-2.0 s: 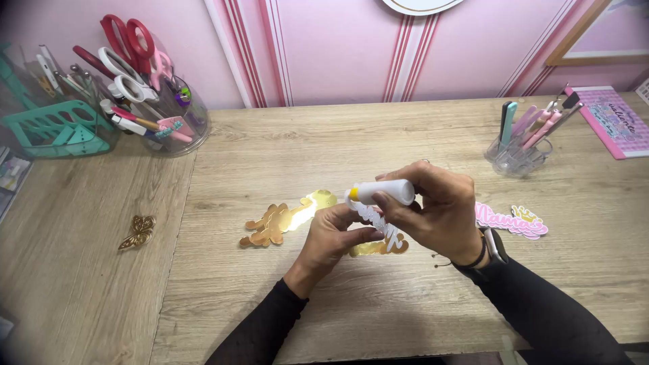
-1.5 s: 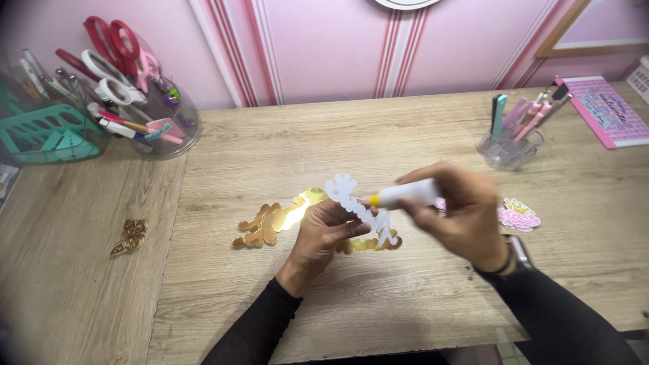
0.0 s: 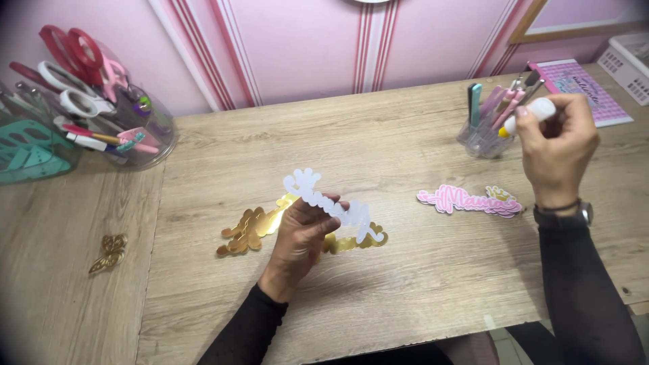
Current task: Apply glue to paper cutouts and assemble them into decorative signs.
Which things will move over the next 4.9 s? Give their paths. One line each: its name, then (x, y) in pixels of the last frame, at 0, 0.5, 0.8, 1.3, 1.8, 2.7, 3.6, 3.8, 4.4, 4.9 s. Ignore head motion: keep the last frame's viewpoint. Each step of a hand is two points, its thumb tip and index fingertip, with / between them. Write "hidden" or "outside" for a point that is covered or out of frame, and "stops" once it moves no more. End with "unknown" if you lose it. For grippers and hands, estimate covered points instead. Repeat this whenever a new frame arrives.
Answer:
white glue bottle with yellow tip: (529, 115) (502, 120) (493, 128) (487, 133) stops
pink Mama cutout with white back: (331, 207) (329, 207) (328, 207) (367, 212) (368, 215) (395, 230) (368, 276) (368, 277) (361, 272) (360, 273)
gold foil backing cutout: (350, 242) (350, 242) (350, 242) (350, 242) (350, 242) (353, 268) (360, 270) stops
left hand: (339, 221)/(335, 199) (335, 220)/(327, 198) (335, 220)/(327, 198) (360, 215)/(361, 208) (362, 214)/(363, 204) (406, 329)/(361, 272) (354, 331)/(330, 293) (350, 328)/(330, 289) (348, 328)/(322, 300) (351, 328)/(324, 285)
right hand: (523, 106)/(539, 106) (492, 118)/(513, 116) (485, 125)/(507, 119) (447, 178)/(458, 169) (361, 221)/(369, 207) (409, 240)/(409, 223) (380, 274)/(374, 260) (380, 275)/(374, 260) (373, 272)/(369, 260) (372, 272)/(368, 260)

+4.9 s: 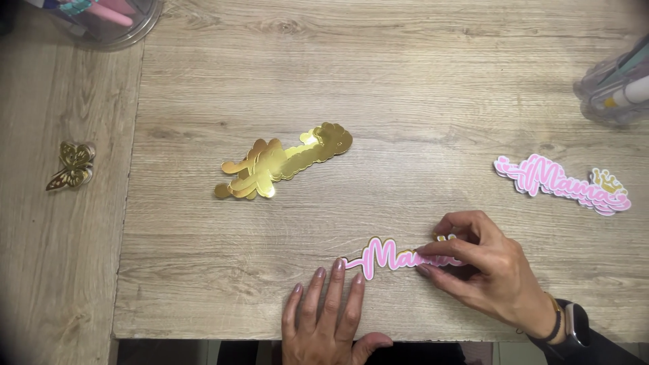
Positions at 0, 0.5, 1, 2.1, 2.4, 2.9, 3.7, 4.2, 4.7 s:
left hand: (390, 344)/(360, 277) (395, 340)/(365, 272) (407, 344)/(378, 269) (406, 336)/(379, 268) (407, 336)/(378, 268) (436, 349)/(400, 272) (462, 356)/(437, 274) (457, 354)/(435, 277) (442, 357)/(398, 265)
right hand: (423, 269)/(421, 252) (423, 269)/(421, 252) (423, 270)/(420, 254) (463, 268)/(456, 245) (462, 266)/(452, 246) (459, 266)/(450, 248) (460, 345)/(471, 277) outside/(460, 260) (443, 360)/(455, 258)

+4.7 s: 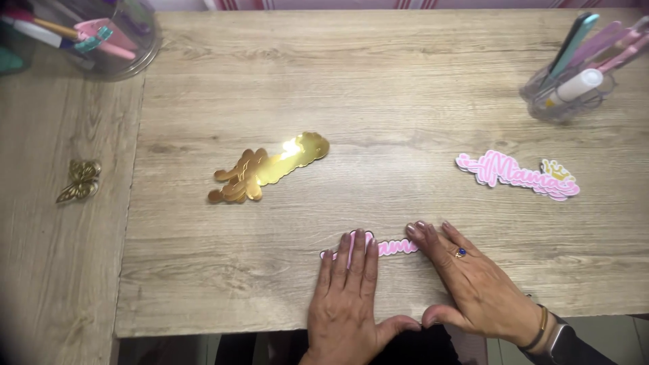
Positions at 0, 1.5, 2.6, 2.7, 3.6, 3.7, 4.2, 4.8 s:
pink Mama cutout with white back: (383, 247) (387, 258) (366, 131) (366, 132) (357, 130) (358, 131) (354, 130) (358, 134)
gold foil backing cutout: (383, 247) (385, 255) (362, 129) (362, 130) (354, 129) (354, 130) (351, 129) (355, 132)
left hand: (421, 325)/(374, 242) (362, 275)/(361, 217) (402, 154)/(363, 110) (401, 154)/(363, 110) (402, 137)/(372, 118) (407, 143)/(377, 125) (391, 146)/(350, 108) (389, 153)/(352, 113)
right hand: (421, 325)/(422, 230) (425, 274)/(446, 205) (403, 150)/(428, 89) (402, 150)/(432, 87) (393, 172)/(432, 92) (393, 167)/(429, 92) (394, 167)/(431, 89) (397, 165)/(440, 81)

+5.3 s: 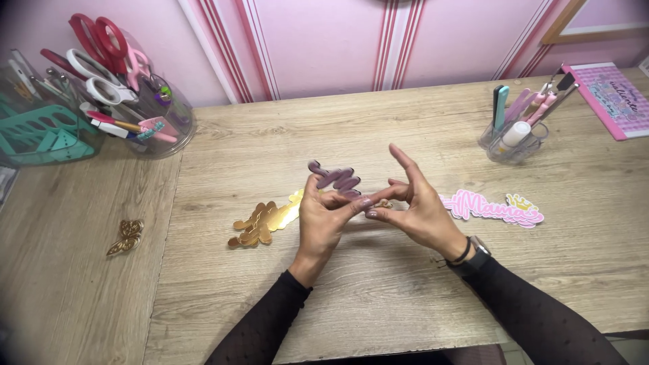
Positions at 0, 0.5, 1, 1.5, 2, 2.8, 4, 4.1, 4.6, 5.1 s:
pink Mama cutout with white back: (348, 188) (352, 188) (356, 190) (369, 200) (370, 201) (376, 212) (384, 219) (383, 222) stops
gold foil backing cutout: (348, 188) (352, 188) (356, 190) (369, 200) (370, 201) (376, 212) (384, 219) (383, 222) stops
right hand: (369, 219)/(392, 147) (366, 218)/(386, 150) (368, 219)/(384, 152) (376, 202)/(394, 144) (375, 202)/(395, 145) (374, 204)/(399, 137) (376, 209)/(390, 149) stops

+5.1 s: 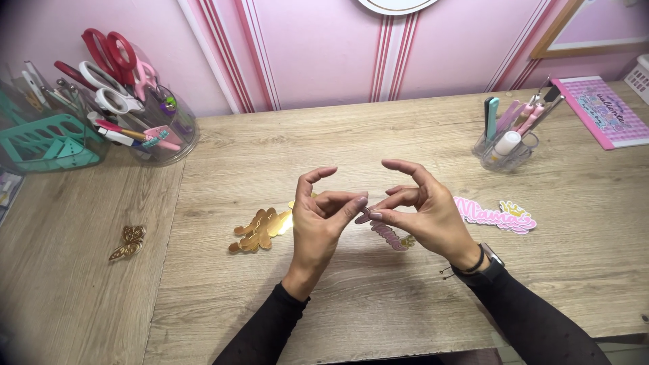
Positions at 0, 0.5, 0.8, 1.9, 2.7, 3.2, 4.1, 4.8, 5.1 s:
pink Mama cutout with white back: (383, 229) (387, 225) (383, 222) (372, 175) stops
gold foil backing cutout: (383, 229) (387, 225) (383, 222) (372, 175) stops
pink Mama cutout with white back: (491, 215) (491, 215) (491, 215) (491, 215) (476, 208) (481, 206) (475, 189) (475, 171) (471, 169)
gold foil backing cutout: (276, 223) (276, 223) (276, 223) (276, 223) (297, 205) (295, 205) (275, 205) (345, 231) (374, 256)
left hand: (367, 201)/(335, 170) (380, 214)/(338, 169) (374, 209)/(344, 178) (307, 166)/(254, 151) (303, 222)/(293, 201) (294, 211)/(289, 205) (274, 209)/(275, 197) (342, 232)/(337, 235) (381, 256)/(374, 252)
right hand: (375, 218)/(383, 163) (380, 210)/(393, 154) (381, 210)/(394, 149) (405, 174)/(401, 140) (472, 212)/(470, 190) (474, 200)/(478, 196) (481, 181)/(481, 176) (486, 176)/(489, 170) (485, 176)/(489, 169)

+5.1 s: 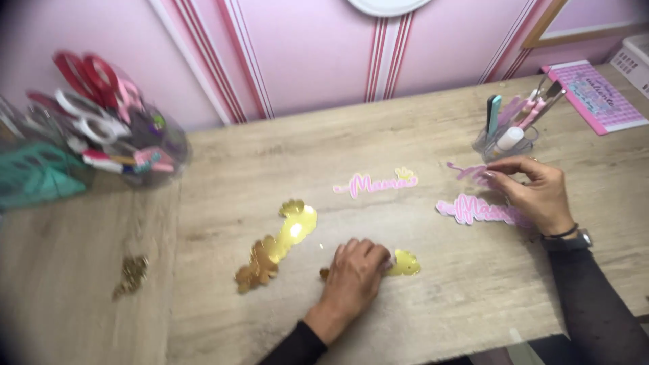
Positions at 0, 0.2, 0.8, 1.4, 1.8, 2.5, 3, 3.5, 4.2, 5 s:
white glue bottle with yellow tip: (507, 141) (507, 141) (507, 141) (507, 141) (507, 141) (511, 136) (470, 178) (443, 224) stops
pink Mama cutout with white back: (483, 175) (468, 188) (443, 227) (427, 232) (418, 246) (363, 210) (359, 216) (353, 212) stops
gold foil backing cutout: (383, 265) (396, 263) (401, 261) stops
left hand: (390, 264)/(383, 260) (396, 259)/(389, 257) (396, 239)/(394, 212) (393, 238)/(385, 216) (428, 256)/(434, 253) (367, 223)/(357, 198) (363, 223)/(355, 201) (357, 218)/(345, 197) stops
right hand: (488, 175)/(492, 168) (470, 190)/(472, 182) (441, 219)/(431, 194) (420, 219)/(412, 202) (408, 232)/(395, 214) (500, 135)/(520, 138) (475, 186)/(465, 167) (438, 226)/(438, 220) stops

